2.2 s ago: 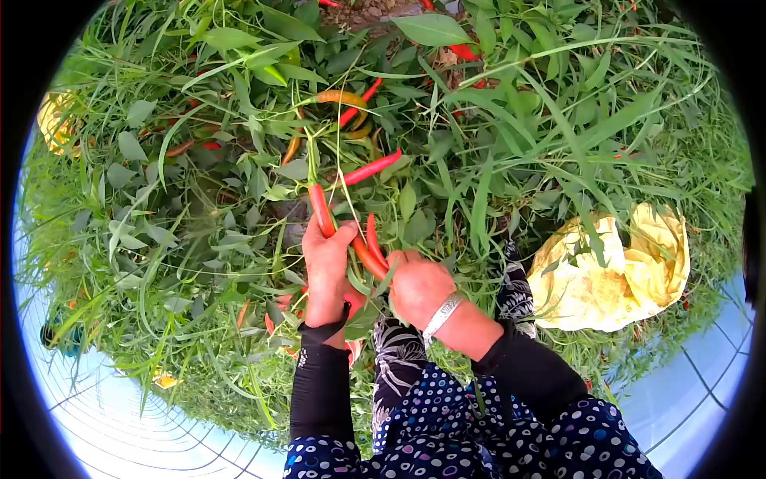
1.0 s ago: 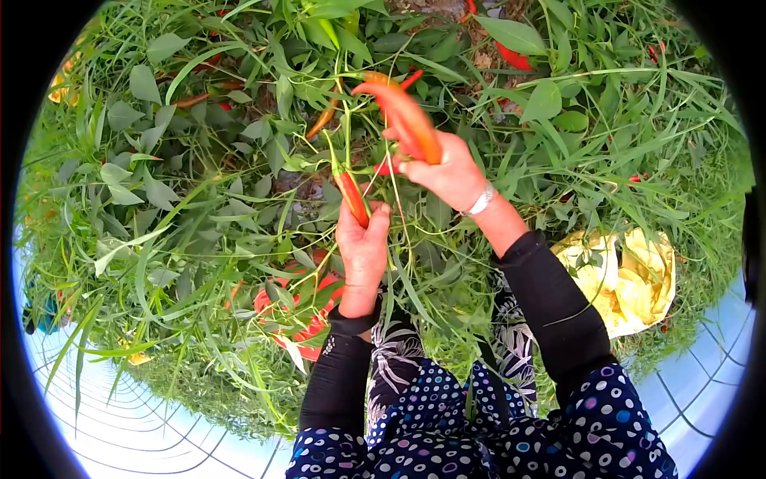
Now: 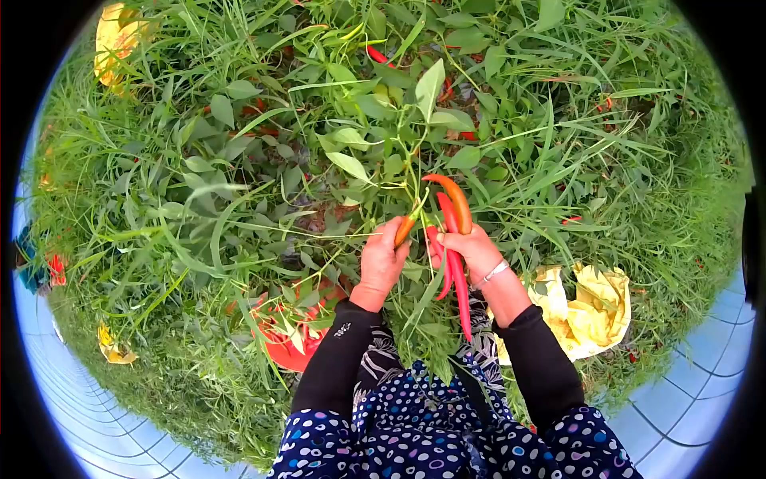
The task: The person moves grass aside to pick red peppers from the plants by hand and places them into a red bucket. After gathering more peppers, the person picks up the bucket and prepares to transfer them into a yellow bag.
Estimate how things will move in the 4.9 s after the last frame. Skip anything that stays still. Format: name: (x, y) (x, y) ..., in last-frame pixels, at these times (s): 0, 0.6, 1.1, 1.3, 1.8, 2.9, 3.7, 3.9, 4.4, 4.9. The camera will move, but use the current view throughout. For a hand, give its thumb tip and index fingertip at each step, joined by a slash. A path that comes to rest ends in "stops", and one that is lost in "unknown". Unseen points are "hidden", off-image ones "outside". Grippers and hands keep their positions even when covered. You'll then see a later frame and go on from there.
bunch of red and orange peppers: (454, 239) (509, 315) (549, 375) (552, 365) (529, 408) (357, 423) hidden hidden hidden hidden
orange-red pepper: (405, 230) (429, 263) (343, 237) (409, 302) (504, 421) (342, 427) hidden hidden hidden hidden
left hand: (403, 240)/(402, 220) (412, 263)/(418, 253) (343, 255)/(326, 223) (420, 320)/(410, 286) (525, 439)/(526, 414) (361, 441)/(360, 413) (301, 370)/(308, 363) (333, 359)/(336, 353) (346, 302)/(345, 298) (347, 266)/(343, 260)
right hand: (439, 236)/(438, 230) (500, 299)/(492, 289) (550, 382)/(566, 307) (556, 371)/(548, 334) (525, 419)/(528, 405) (378, 424)/(364, 410) (371, 425)/(361, 406) (405, 397)/(402, 379) (496, 340)/(495, 331) (461, 352)/(459, 344)

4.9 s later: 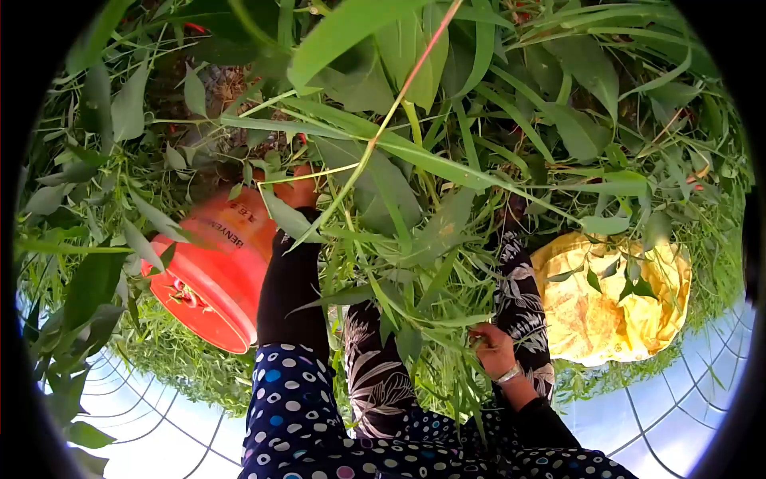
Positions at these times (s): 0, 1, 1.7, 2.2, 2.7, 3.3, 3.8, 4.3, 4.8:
red plastic bucket: (213, 273) (220, 266) (246, 286) (241, 306) stops
left hand: (300, 170)/(294, 161) (231, 339)/(202, 328) (336, 303)/(333, 312) (623, 138)/(631, 108) (347, 179)/(379, 121) (321, 156)/(298, 164) outside (188, 186)/(221, 133) (170, 204)/(218, 141)
right hand: (475, 341)/(473, 327) (446, 321)/(448, 307) (469, 316)/(467, 298) (647, 148)/(653, 116) (598, 231)/(607, 202) (584, 151)/(595, 107) (580, 154)/(588, 116) outside unknown

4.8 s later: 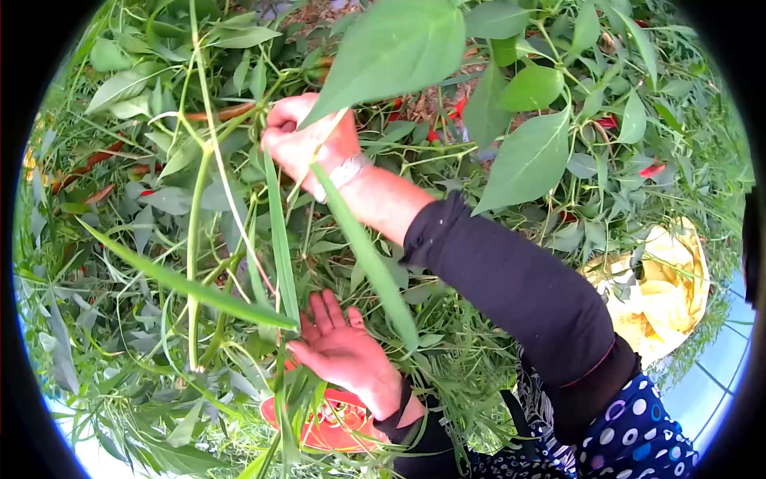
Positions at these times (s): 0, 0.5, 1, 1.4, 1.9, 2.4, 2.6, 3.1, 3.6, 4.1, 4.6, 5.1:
bunch of red peppers with a curved one: hidden hidden (466, 254) (549, 250) (518, 172) (476, 98) (486, 85) (603, 187) (415, 337) (355, 309) (357, 303) (367, 292)
left hand: (285, 347)/(299, 305) (324, 334)/(334, 286) (375, 332)/(392, 240) (280, 365)/(280, 258) (274, 340)/(250, 276) (285, 332)/(254, 275) (285, 339)/(257, 280) (299, 340)/(261, 278) (402, 351)/(344, 250) (343, 291)/(306, 264) (346, 286)/(307, 260) (360, 280)/(322, 257)
right hand: (269, 135)/(274, 129) (410, 345)/(408, 321) (525, 304)/(526, 292) (550, 158)/(522, 140) (333, 133)/(341, 116) outside outside (603, 39)/(561, 35) (383, 280)/(369, 212) (422, 108)/(414, 94) (399, 124)/(397, 114) (393, 161)/(395, 149)

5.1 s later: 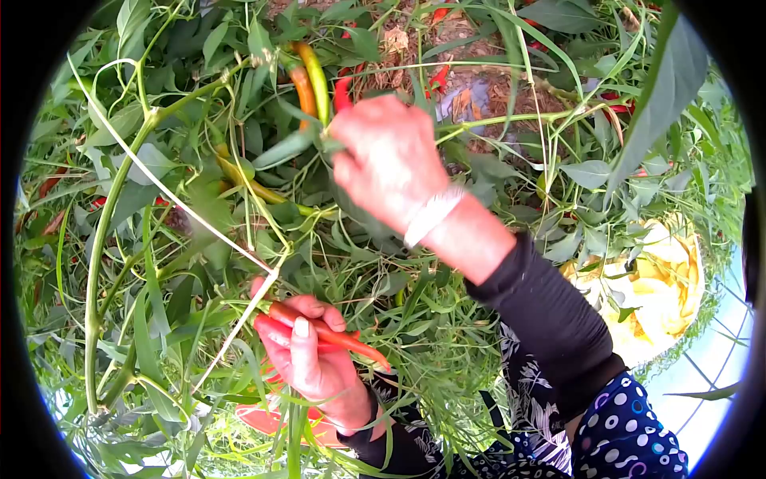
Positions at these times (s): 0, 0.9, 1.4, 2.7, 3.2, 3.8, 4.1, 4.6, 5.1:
bunch of red peppers with a curved one: (314, 332) (322, 315) (322, 314) (356, 303) (342, 314) (347, 308) (349, 307) (348, 310) (356, 311)
left hand: (300, 323)/(260, 285) (314, 325)/(297, 274) (313, 325)/(299, 271) (372, 323)/(343, 273) (337, 326)/(322, 297) (339, 321)/(325, 292) (340, 321)/(326, 291) (341, 325)/(325, 295) (347, 324)/(333, 296)
right hand: (343, 154)/(345, 139) (418, 136)/(399, 116) (446, 151)/(437, 139) (402, 346)/(404, 326) (425, 118)/(416, 93) (414, 119)/(409, 100) (422, 179)/(417, 160) (420, 91)/(418, 74) (489, 142)/(474, 135)

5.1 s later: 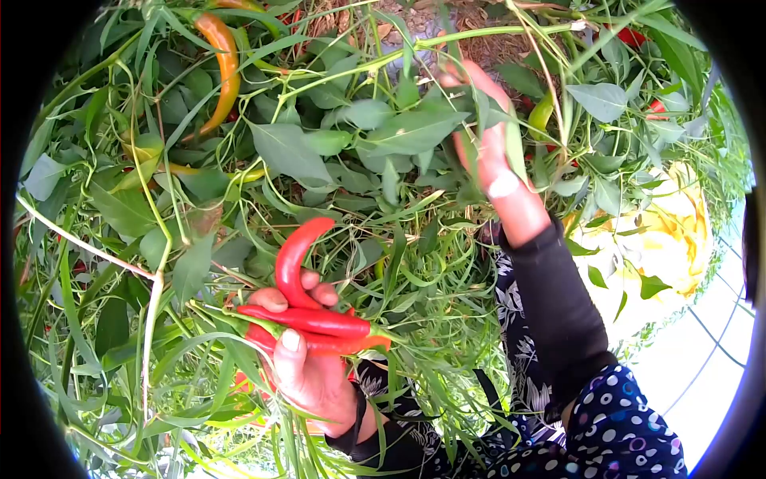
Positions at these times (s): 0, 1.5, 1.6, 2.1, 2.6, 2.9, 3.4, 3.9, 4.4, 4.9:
bunch of red peppers with a curved one: (305, 314) (335, 316) (332, 314) (330, 309) (333, 304) (335, 303) (344, 311) stops
bunch of long red peppers: (464, 150) (526, 234) (509, 213) (529, 254) (485, 278) (538, 378) (495, 245) (517, 215) (536, 256) (518, 294)
left hand: (292, 336)/(277, 296) (306, 333)/(297, 295) (302, 333)/(294, 297) (300, 327)/(293, 290) (301, 320)/(294, 286) (304, 317)/(295, 283) (314, 327)/(306, 291) (312, 330)/(306, 289) (318, 325)/(310, 287) (311, 320)/(308, 283)
right hand: (462, 75)/(442, 69) (516, 181)/(513, 170) (508, 170)/(503, 156) (498, 212)/(500, 201) (511, 287)/(506, 269) (518, 371)/(524, 350) (488, 223)/(490, 214) (505, 184)/(516, 176) (520, 248)/(516, 229) (516, 267)/(511, 266)

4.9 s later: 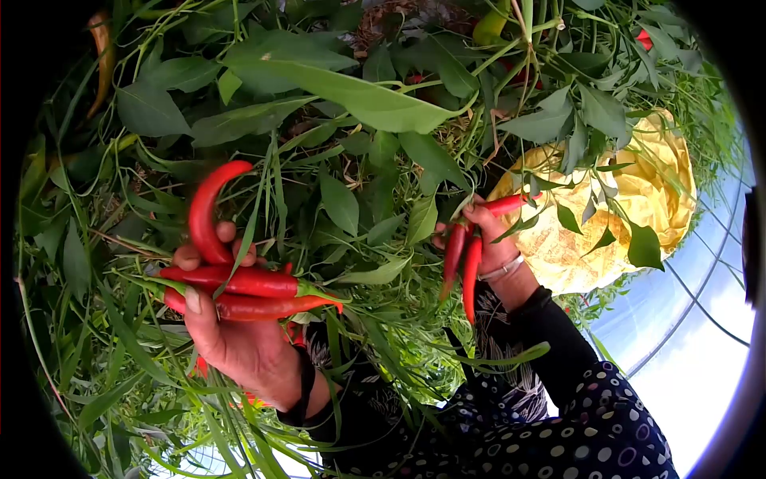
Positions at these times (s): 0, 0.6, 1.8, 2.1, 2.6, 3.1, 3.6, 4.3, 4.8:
bunch of red peppers with a curved one: (231, 277) (231, 275) (335, 275) (441, 397) outside hidden hidden hidden hidden
bunch of long red peppers: (472, 239) (446, 124) (528, 261) (613, 320) (670, 395) outside hidden hidden outside
small green pepper: hidden hidden (444, 166) (573, 279) (653, 351) outside hidden hidden hidden
left hand: (188, 299)/(191, 253) (190, 301)/(189, 253) (305, 273)/(308, 249) (426, 388)/(425, 366) outside outside/(287, 457) unknown
right hand: (467, 207)/(461, 206) (431, 135)/(429, 127) (539, 255)/(532, 237) (618, 319)/(613, 295) (673, 403)/(676, 374) outside/(644, 470) unknown

